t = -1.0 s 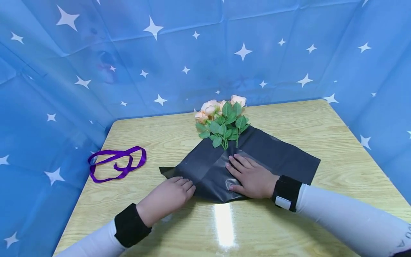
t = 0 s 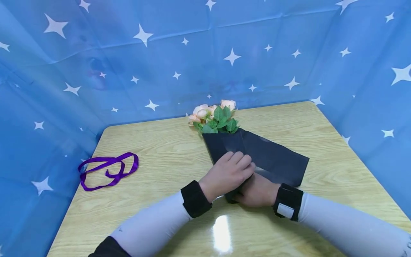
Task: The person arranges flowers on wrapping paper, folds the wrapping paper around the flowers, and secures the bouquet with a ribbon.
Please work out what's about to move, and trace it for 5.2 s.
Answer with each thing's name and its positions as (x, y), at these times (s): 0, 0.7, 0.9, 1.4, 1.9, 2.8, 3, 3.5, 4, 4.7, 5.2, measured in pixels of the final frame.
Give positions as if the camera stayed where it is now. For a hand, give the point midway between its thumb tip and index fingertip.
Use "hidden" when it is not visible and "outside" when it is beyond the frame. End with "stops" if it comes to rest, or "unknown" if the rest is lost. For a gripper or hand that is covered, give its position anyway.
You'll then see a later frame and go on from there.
left hand: (246, 165) (259, 165) (258, 165) (262, 167) (264, 170) (266, 172) (263, 172) (231, 161) (216, 146) (238, 180) unknown
right hand: (231, 193) (235, 193) (239, 195) (251, 203) (258, 211) (263, 197) (265, 201) (265, 201) (266, 199) (265, 199) (266, 191)

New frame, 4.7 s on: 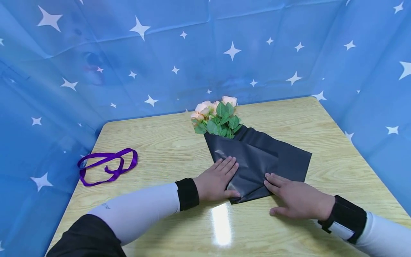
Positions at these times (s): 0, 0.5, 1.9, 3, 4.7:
black wrapping paper: (254, 160) (254, 160) (254, 160) (253, 152) (219, 158)
right hand: (264, 197) (265, 189) (279, 169) (259, 165) (220, 179)

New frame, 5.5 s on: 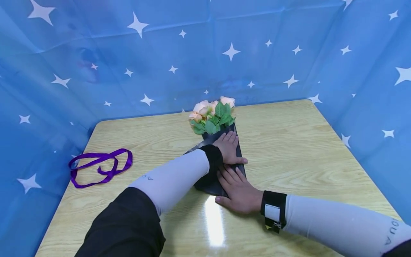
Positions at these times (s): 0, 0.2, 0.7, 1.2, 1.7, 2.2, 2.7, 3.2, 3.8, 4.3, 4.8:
left hand: (242, 150) (242, 140) (243, 140) (244, 152) (244, 150) (240, 150) (234, 152) unknown

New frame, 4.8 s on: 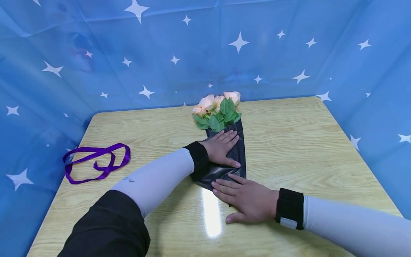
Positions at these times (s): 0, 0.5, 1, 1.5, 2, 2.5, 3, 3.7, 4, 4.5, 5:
right hand: (219, 204) (205, 195) (206, 214) unknown

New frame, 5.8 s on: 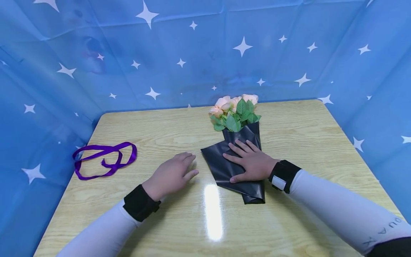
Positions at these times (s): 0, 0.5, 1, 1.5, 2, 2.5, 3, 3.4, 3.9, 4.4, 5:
black wrapping paper: (240, 161) (260, 158) (283, 156) (282, 156) (285, 154) (295, 154) (297, 154) (289, 156) stops
bunch of peach roses: (235, 112) (258, 110) (280, 109) (279, 109) (281, 107) (290, 106) stops
purple satin ribbon: (105, 160) (105, 160) (105, 160) (105, 157) (114, 155) (130, 156) (142, 158) (175, 162) (211, 175) (215, 181) (206, 191)
left hand: (196, 164) (185, 162) (145, 142) (123, 149) (127, 156) (143, 157) (154, 160) (184, 164) (217, 177) (217, 180) (184, 166)

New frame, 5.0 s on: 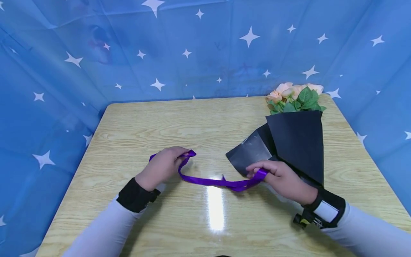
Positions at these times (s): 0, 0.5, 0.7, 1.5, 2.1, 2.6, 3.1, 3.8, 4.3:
black wrapping paper: (288, 149) (288, 149) (288, 149) (288, 149) (288, 149) (292, 152) (301, 152) (304, 146) (315, 145)
purple satin ribbon: (209, 182) (222, 174) (229, 175) (237, 193) (246, 196) stops
left hand: (188, 158) (156, 166) (150, 168) (126, 185) (151, 166) (237, 178) (280, 178) (281, 165) (300, 163)
right hand: (251, 170) (299, 172) (318, 169) (345, 184) (311, 158) (296, 155) unknown

